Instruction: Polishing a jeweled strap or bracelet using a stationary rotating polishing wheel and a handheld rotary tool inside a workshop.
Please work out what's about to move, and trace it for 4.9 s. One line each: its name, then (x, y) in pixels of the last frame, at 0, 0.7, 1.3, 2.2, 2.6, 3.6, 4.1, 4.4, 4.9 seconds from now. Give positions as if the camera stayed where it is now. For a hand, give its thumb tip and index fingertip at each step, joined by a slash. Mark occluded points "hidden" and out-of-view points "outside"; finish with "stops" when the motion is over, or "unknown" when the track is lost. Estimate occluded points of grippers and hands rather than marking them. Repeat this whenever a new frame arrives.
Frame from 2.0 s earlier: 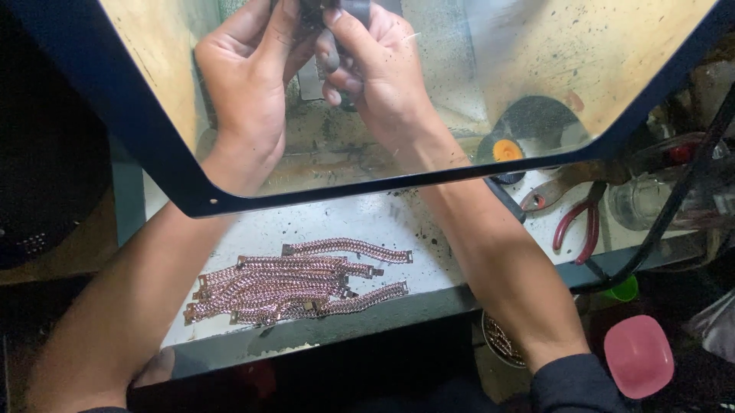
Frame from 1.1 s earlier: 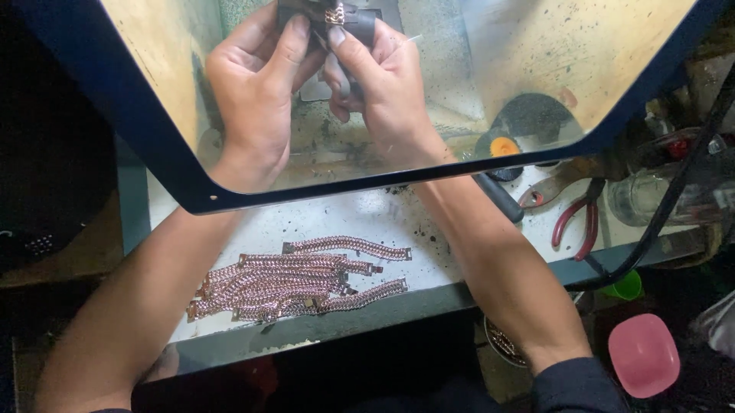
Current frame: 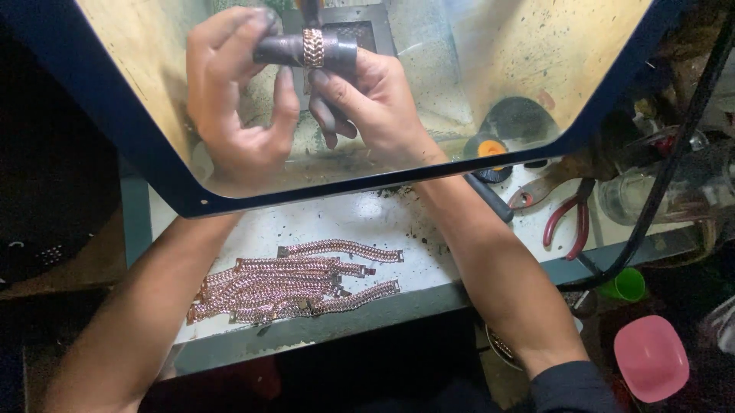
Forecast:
rose-gold chain bracelet: (314, 48) (298, 66) (306, 69) (313, 41) (311, 41) (309, 45) (308, 43) stops
dark tapered cylindrical mandrel: (307, 52) (324, 80) (324, 59) (325, 33) (321, 33) (315, 39) stops
left hand: (280, 66)/(270, 25) (297, 57)/(295, 50) (295, 44)/(293, 42) (295, 36)/(295, 6) (291, 35)/(295, 7) (283, 35)/(290, 10) (282, 34)/(291, 15) (282, 33)/(292, 14) (282, 34)/(296, 25)
right hand: (315, 80)/(290, 59) (324, 81)/(305, 93) (307, 71)/(302, 66) (305, 48)/(305, 38) (303, 50)/(303, 40) (307, 59)/(303, 43) (304, 58)/(300, 40) (304, 55)/(302, 41) (303, 52)/(298, 42)

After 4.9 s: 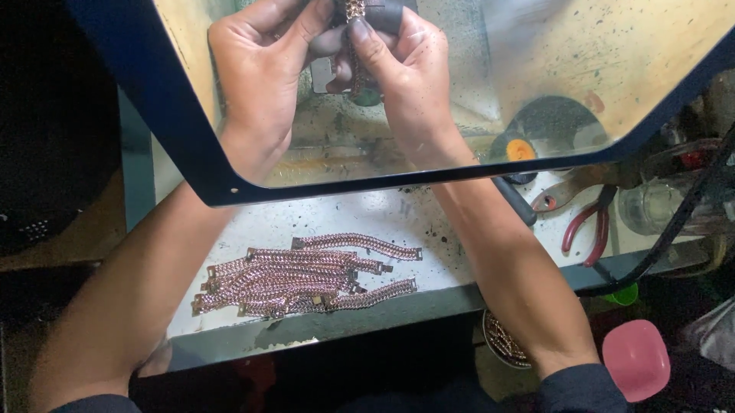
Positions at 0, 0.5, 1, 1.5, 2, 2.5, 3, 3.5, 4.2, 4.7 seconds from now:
right hand: (351, 27)/(342, 16) (352, 24)/(344, 13) (354, 29)/(347, 15) (350, 30)/(342, 11) (348, 33)/(345, 17) (352, 33)/(347, 17) (360, 16)/(354, 29) (353, 5)/(351, 20) (355, 18)/(352, 28) (358, 24)/(351, 27)

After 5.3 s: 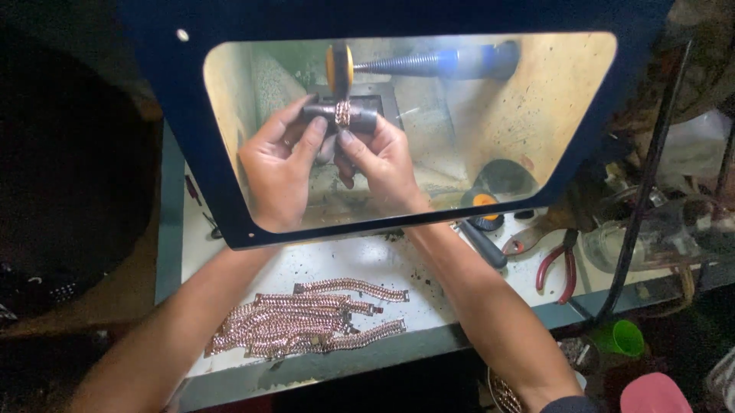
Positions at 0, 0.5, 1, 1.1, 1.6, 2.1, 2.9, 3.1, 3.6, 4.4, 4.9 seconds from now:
rose-gold chain bracelet: (342, 114) (341, 116) (342, 131) (332, 127) (348, 108) (357, 99) (327, 94) (330, 103) (337, 120) (345, 115) (345, 113)
dark tapered cylindrical mandrel: (341, 115) (345, 107) (387, 108) (381, 101) (364, 107) (362, 99) (345, 99) (346, 106) (346, 114) (345, 106) (347, 105)
left hand: (325, 122)/(309, 96) (341, 139)/(326, 119) (325, 126)/(330, 105) (329, 126)/(331, 104) (343, 106)/(332, 92) (337, 86)/(330, 80) (314, 89)/(309, 77) (309, 95)/(306, 78) (314, 87)/(316, 77) (334, 95)/(336, 86) (329, 98)/(337, 83)
right hand: (339, 132)/(332, 124) (334, 146)/(338, 112) (377, 120)/(374, 124) (358, 112)/(365, 105) (354, 114)/(367, 132) (365, 104)/(377, 111) (343, 103)/(357, 117) (338, 112)/(349, 126) (340, 123)/(341, 133) (343, 119)/(335, 116) (342, 115)/(332, 111)

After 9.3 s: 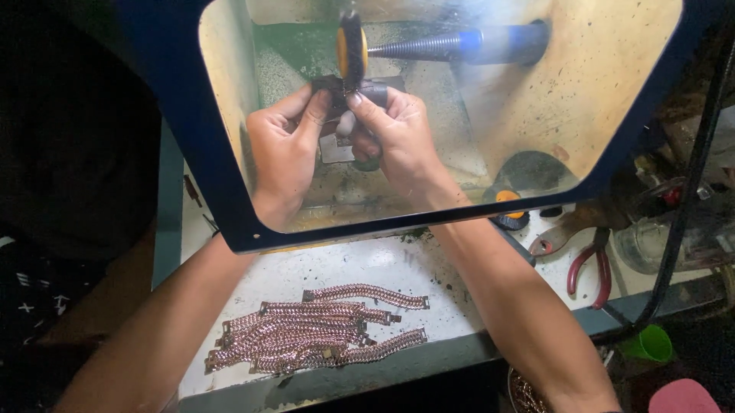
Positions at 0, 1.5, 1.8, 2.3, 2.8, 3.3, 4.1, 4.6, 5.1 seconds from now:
rose-gold chain bracelet: (349, 91) (344, 111) (353, 131) (356, 122) (355, 132) (355, 108) (350, 111) (348, 113) (363, 126)
dark tapered cylindrical mandrel: (353, 92) (372, 111) (373, 92) (376, 100) (363, 110) (355, 90) (358, 115) (366, 111) (366, 94)
left hand: (332, 86)/(336, 70) (344, 126)/(345, 102) (357, 142)/(358, 111) (344, 116)/(328, 96) (339, 99)/(324, 85) (337, 91)/(328, 70) (339, 103)/(322, 91) (339, 97)/(332, 85) (335, 91)/(334, 70)
right hand: (350, 93)/(344, 104) (359, 141)/(367, 125) (354, 127)/(356, 86) (357, 132)/(363, 110) (344, 123)/(340, 129) (350, 94)/(346, 99) (351, 121)/(355, 130) (343, 119)/(348, 134) (355, 98)/(354, 102)

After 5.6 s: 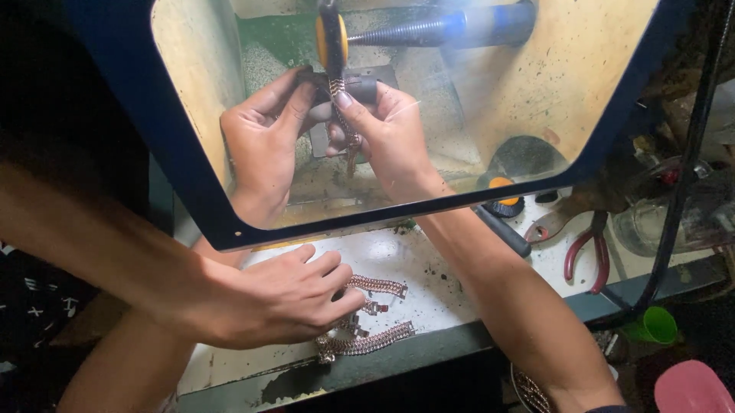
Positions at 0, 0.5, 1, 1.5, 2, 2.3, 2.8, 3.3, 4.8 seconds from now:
rose-gold chain bracelet: (342, 115) (341, 114) (343, 114) (342, 112) (340, 115) (342, 114) (347, 117) (346, 115) (355, 297)
dark tapered cylindrical mandrel: (345, 87) (346, 88) (348, 87) (346, 87) (346, 88) (348, 89) (349, 90) (349, 90) (415, 265)
left hand: (312, 86)/(314, 61) (312, 85)/(314, 61) (313, 85)/(315, 59) (312, 86)/(313, 60) (312, 86)/(314, 61) (315, 84)/(320, 62) (315, 85)/(318, 67) (315, 86)/(318, 67) (329, 305)/(340, 286)
right hand: (337, 96)/(333, 93) (338, 98)/(334, 94) (336, 90)/(329, 93) (335, 90)/(327, 91) (336, 97)/(331, 93) (336, 94)/(333, 93) (338, 89)/(327, 92) (338, 93)/(331, 89) (416, 289)/(407, 287)

